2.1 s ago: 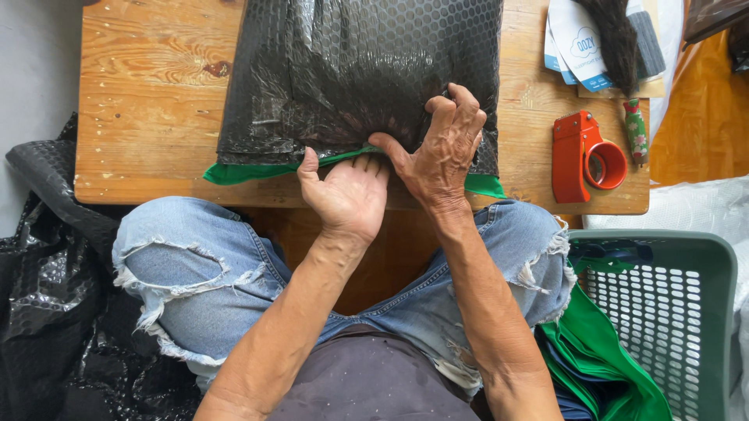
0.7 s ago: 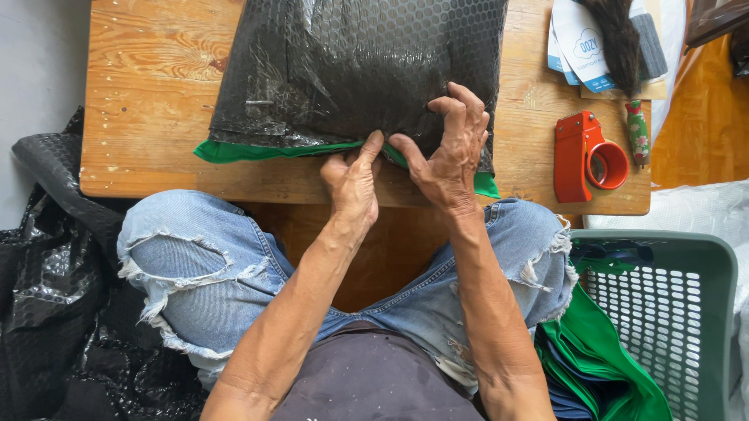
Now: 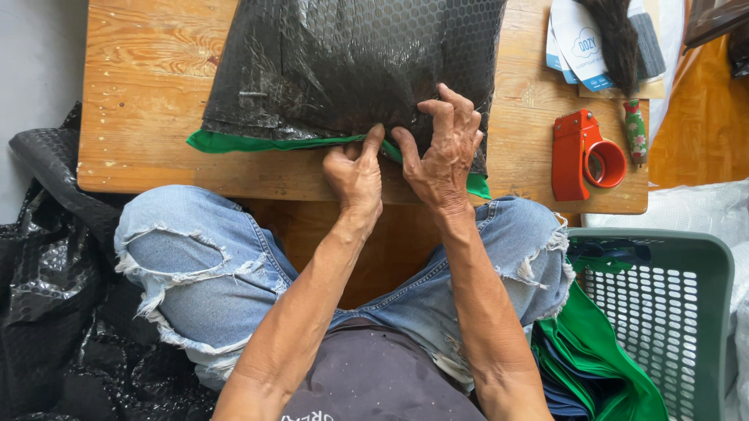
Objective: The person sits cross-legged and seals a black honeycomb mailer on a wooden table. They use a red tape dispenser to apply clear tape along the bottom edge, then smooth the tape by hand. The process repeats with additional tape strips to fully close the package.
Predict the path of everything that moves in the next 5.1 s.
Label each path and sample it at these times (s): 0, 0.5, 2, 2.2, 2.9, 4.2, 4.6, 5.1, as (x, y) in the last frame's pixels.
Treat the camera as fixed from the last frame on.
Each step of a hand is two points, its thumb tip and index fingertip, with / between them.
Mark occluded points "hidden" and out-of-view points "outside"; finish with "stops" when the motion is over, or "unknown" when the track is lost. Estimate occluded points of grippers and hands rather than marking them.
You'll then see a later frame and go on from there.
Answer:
left hand: (384, 125)/(370, 135) (325, 119)/(337, 123) (347, 121)/(342, 132) (357, 125)/(342, 136) (369, 130)/(355, 138) (366, 116)/(335, 158) (361, 121)/(341, 141) (348, 122)/(327, 126)
right hand: (392, 129)/(421, 111) (367, 127)/(425, 93) (379, 20)/outside (377, 22)/outside (376, 26)/outside stops

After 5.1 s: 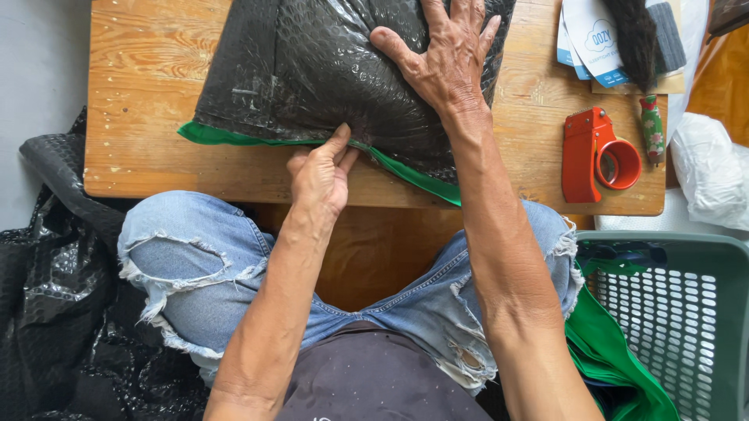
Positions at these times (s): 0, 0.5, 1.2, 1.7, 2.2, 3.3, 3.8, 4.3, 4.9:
black honeycomb mailer with green contents: (348, 70) (347, 87) (328, 66) (324, 76) (344, 81) (351, 89) (347, 89) (317, 90) (333, 74)
left hand: (348, 129)/(327, 132) (358, 182)/(344, 188) (351, 165)/(346, 158) (342, 169)/(344, 164) (360, 166)/(347, 172) (355, 150)/(338, 164) (365, 160)/(344, 164) (264, 126)/(255, 144) (210, 116)/(220, 122)
right hand: (376, 33)/outside (371, 99)/(397, 39) (256, 45)/outside (304, 75)/outside (384, 201)/(395, 206) (372, 158)/(364, 173) (360, 160)/(360, 170) (448, 157)/(479, 126) (362, 75)/outside

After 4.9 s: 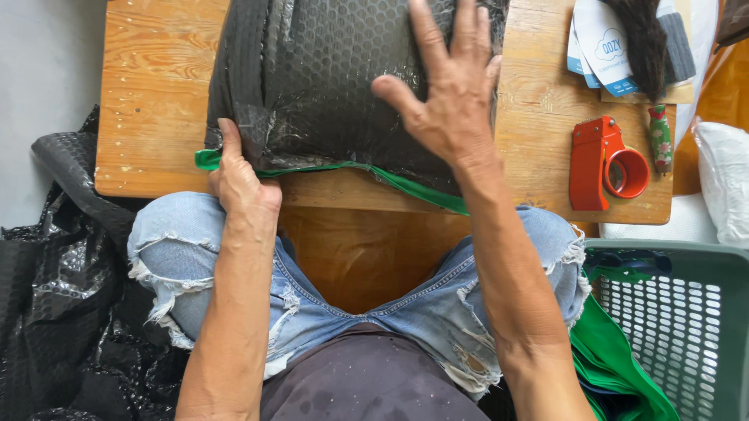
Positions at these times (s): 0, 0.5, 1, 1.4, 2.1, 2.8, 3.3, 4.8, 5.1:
red tape dispenser: (604, 165) (604, 165) (603, 149) (612, 171) (418, 239) (434, 161) (425, 174) (451, 194) (451, 191)
strip of clear tape: hidden hidden hidden hidden hidden (421, 49) (411, 82) (443, 111) (443, 110)
left hand: (223, 117)/(231, 123) (202, 128)/(216, 119) (337, 188)/(349, 182) (399, 204)/(404, 188) (408, 182)/(405, 160) outside (419, 12)/outside (456, 49)/(450, 2) (455, 56)/(446, 9)
right hand: (375, 80)/(417, 4) (444, 100)/(497, 51) (584, 163)/(602, 169) (601, 195)/(604, 190) (426, 262)/(424, 253) (407, 187)/(432, 187) (399, 214)/(433, 193) (436, 229)/(495, 172) (439, 220)/(493, 166)

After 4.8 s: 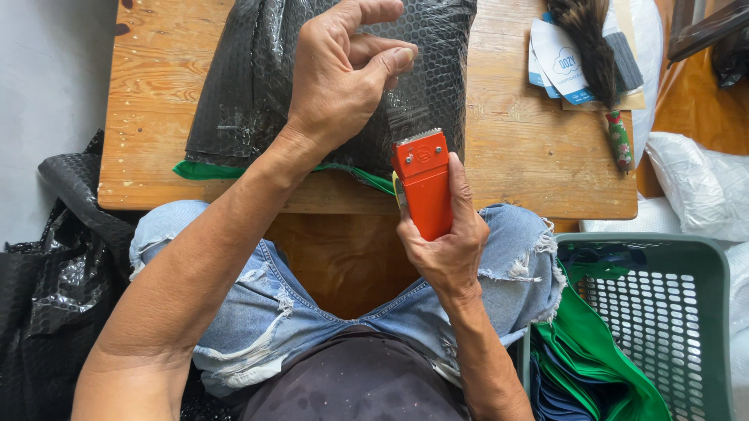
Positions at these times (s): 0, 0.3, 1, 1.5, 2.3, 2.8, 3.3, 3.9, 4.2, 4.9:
red tape dispenser: (424, 181) (423, 178) (422, 185) (421, 187) (419, 196) (420, 196) (414, 182) (406, 215) (406, 220) (414, 203)
strip of clear tape: (408, 105) (408, 104) (408, 115) (399, 119) (398, 126) (400, 129) (399, 123) (385, 144) (383, 147) (393, 146)
left hand: (412, 52)/(405, 15) (412, 56)/(401, 19) (412, 69)/(402, 28) (394, 70)/(384, 34) (399, 76)/(388, 49) (400, 86)/(392, 57) (401, 104)/(397, 73) (380, 98)/(366, 70) (376, 99)/(362, 73) (387, 121)/(374, 94)
right hand: (413, 215)/(459, 158) (415, 207)/(455, 151) (385, 223)/(430, 200) (395, 218)/(432, 202) (386, 240)/(414, 209) (383, 236)/(424, 217) (386, 216)/(425, 205) (381, 254)/(417, 235) (383, 260)/(413, 235) (389, 237)/(424, 227)

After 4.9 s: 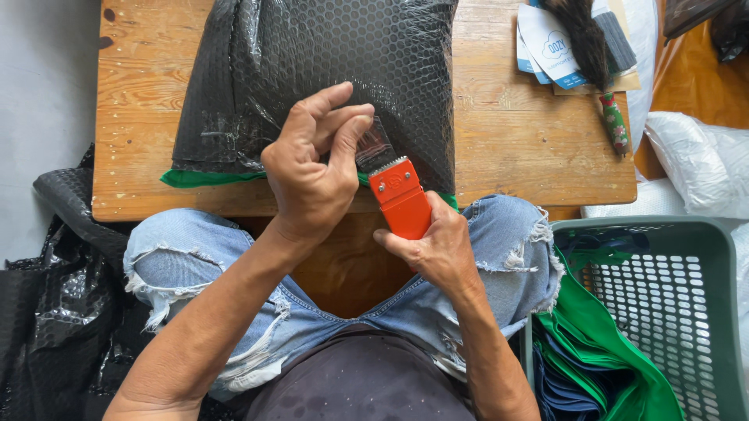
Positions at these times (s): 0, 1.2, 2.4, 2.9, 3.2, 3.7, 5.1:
black honeycomb mailer with green contents: (318, 87) (318, 87) (318, 87) (318, 87) (318, 87) (318, 87) (330, 102)
red tape dispenser: (400, 199) (404, 189) (551, 117) (554, 141) stops
strip of clear tape: (373, 143) hidden (428, 184) (419, 224) (406, 218) (406, 241) (426, 232)
left hand: (362, 118)/(346, 91) (398, 164)/(392, 146) (406, 154)/(397, 134) (395, 196)/(389, 183) (382, 197)/(376, 186) (375, 199)/(386, 204) (439, 154)/(441, 149)
right hand: (378, 235)/(414, 222) (384, 213)/(416, 204) (517, 145)/(571, 131) (456, 179)/(459, 167) (395, 250)/(459, 197) (416, 257)/(409, 259) (443, 245)/(441, 229)

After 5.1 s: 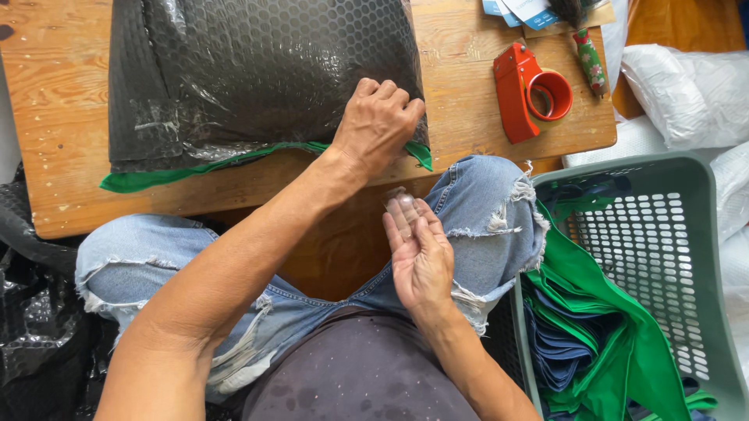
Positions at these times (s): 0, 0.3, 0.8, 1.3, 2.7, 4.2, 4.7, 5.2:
strip of clear tape: (401, 206) (399, 212) (401, 200) (401, 193) (392, 197) (391, 189) stops
left hand: (406, 120)/(407, 115) (413, 139)/(418, 130) (407, 152)/(405, 155) (406, 149)/(404, 150) (421, 129)/(422, 133) (398, 157)/(407, 162) (404, 157)/(415, 152) (414, 154)/(415, 151)
right hand: (421, 218)/(417, 201) (413, 220)/(410, 202) (416, 212)/(411, 195) (417, 201)/(413, 183) (406, 193)/(388, 184) (397, 183)/(380, 197) (403, 188)/(385, 192) (412, 198)/(413, 186)

